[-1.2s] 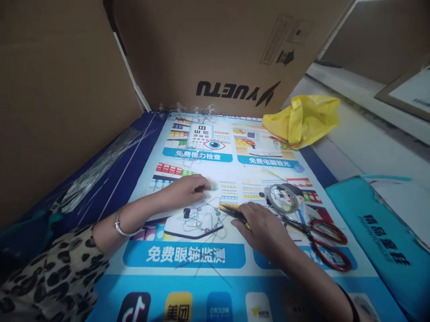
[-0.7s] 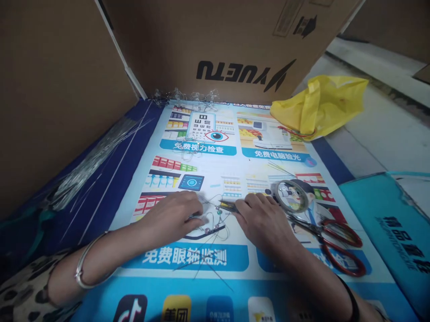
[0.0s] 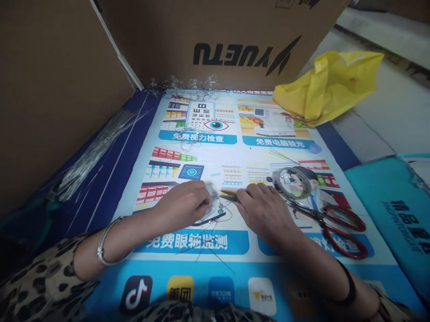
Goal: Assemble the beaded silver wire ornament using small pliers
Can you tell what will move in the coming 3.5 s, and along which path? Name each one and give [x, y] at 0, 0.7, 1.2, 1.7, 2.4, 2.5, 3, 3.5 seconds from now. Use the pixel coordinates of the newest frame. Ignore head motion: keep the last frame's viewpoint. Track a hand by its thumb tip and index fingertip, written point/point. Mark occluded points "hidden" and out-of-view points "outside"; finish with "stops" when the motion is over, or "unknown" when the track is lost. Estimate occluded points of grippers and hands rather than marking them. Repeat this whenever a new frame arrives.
small yellow-handled pliers: [230, 196] [230, 214] [222, 216] [221, 215] [222, 216] [221, 216] [222, 216] [215, 257]
beaded silver wire ornament: [212, 206] [207, 199] [204, 198] [199, 200] [202, 197] [205, 198] [205, 203] [205, 203]
left hand: [207, 203]/[205, 207] [205, 197]/[213, 199] [187, 196]/[192, 204] [180, 203]/[183, 213] [192, 199]/[190, 199] [200, 204]/[197, 200] [167, 198]/[169, 204] [123, 233]/[129, 217]
right hand: [240, 201]/[241, 200] [230, 215]/[222, 205] [226, 220]/[221, 214] [227, 217]/[226, 215] [226, 219]/[224, 214] [226, 219]/[224, 214] [226, 219]/[225, 215] [217, 264]/[222, 251]

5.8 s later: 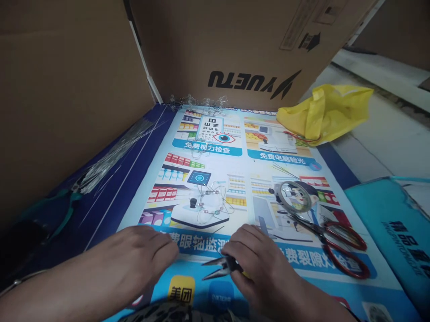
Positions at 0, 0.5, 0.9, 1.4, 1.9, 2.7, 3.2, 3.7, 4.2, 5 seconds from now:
small yellow-handled pliers: [225, 265] [232, 256] [245, 197] [235, 177] [238, 178] [244, 175] [241, 176] [241, 177] [239, 178] [240, 174]
right hand: [233, 266]/[221, 257] [235, 260]/[228, 261] [238, 206]/[243, 213] [228, 187]/[228, 189] [229, 186]/[228, 187] [230, 181]/[232, 181] [229, 183]/[230, 184] [228, 184]/[230, 185] [227, 186]/[230, 187] [230, 181]/[228, 182]

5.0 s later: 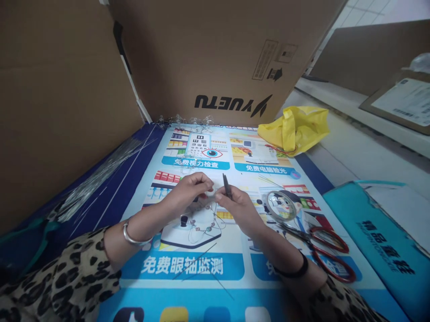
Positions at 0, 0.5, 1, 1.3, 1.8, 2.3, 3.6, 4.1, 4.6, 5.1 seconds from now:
small yellow-handled pliers: [228, 188] [223, 194] [222, 196] [222, 196] [223, 196] [222, 197] [217, 202] [216, 202] [219, 202] [225, 208]
short silver wire piece: [214, 191] [208, 188] [209, 191] [209, 191] [209, 190] [211, 191] [207, 197] [207, 198] [208, 196] [204, 187]
left hand: [214, 184]/[210, 187] [208, 177]/[203, 181] [209, 178]/[204, 183] [209, 179]/[204, 183] [210, 178]/[204, 183] [211, 179]/[206, 183] [211, 185]/[207, 188] [212, 187]/[207, 189] [211, 187]/[210, 192] [211, 206]/[213, 202]
right hand: [218, 196]/[217, 196] [232, 192]/[227, 187] [231, 193]/[226, 188] [230, 194]/[226, 188] [231, 194]/[226, 188] [227, 199]/[225, 196] [228, 198]/[221, 192] [226, 198]/[221, 191] [229, 201]/[226, 203] [223, 208]/[229, 214]

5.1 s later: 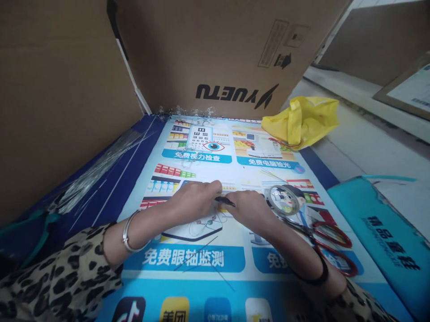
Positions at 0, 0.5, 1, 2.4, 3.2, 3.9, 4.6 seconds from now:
small yellow-handled pliers: [226, 201] [232, 194] [243, 183] [229, 195] [224, 197] [223, 201] [220, 205]
beaded silver wire ornament: [204, 223] [204, 223] [204, 223] [204, 213] [205, 215] [205, 217] [205, 221]
short silver wire piece: [205, 180] [200, 169] [188, 169] hidden hidden hidden hidden
left hand: [213, 199]/[214, 196] [201, 163]/[198, 166] [187, 166]/[186, 170] [206, 191]/[207, 191] [199, 190]/[201, 194] [195, 194]/[194, 200] [194, 198]/[194, 202]
right hand: [225, 201]/[230, 207] [226, 197]/[230, 195] [238, 190]/[236, 195] [222, 200]/[228, 204] [220, 200]/[220, 200] [223, 202]/[217, 203] [224, 204]/[215, 205]

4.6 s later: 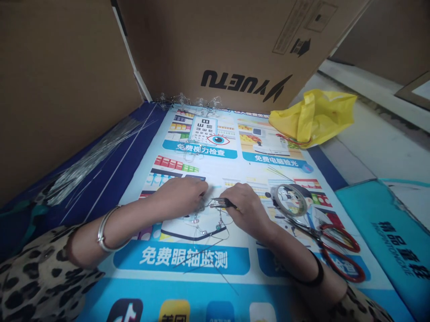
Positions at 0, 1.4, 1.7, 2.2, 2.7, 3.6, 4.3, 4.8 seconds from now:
small yellow-handled pliers: [224, 203] [228, 200] [227, 200] [225, 199] [225, 198] [227, 201] [229, 196] [235, 196]
left hand: [197, 195]/[197, 199] [199, 201]/[201, 201] [198, 202]/[202, 202] [199, 202]/[203, 200] [199, 202]/[202, 201] [199, 203]/[204, 201] [208, 195]/[207, 198] [213, 196]/[213, 202]
right hand: [229, 203]/[220, 203] [231, 200]/[221, 200] [230, 200]/[220, 200] [228, 199]/[218, 198] [228, 197]/[218, 197] [230, 200]/[222, 201] [229, 198]/[223, 197] [228, 197]/[225, 190]

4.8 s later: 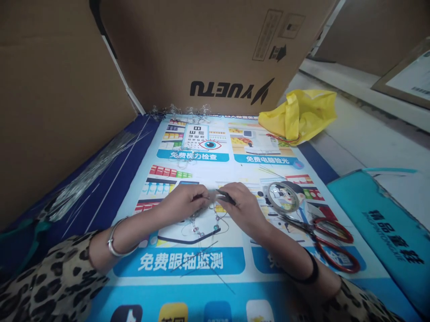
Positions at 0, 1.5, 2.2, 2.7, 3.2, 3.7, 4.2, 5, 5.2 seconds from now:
small yellow-handled pliers: [226, 198] [217, 209] stops
right hand: [220, 198]/[217, 193] [215, 215]/[227, 211] [215, 216]/[228, 213] stops

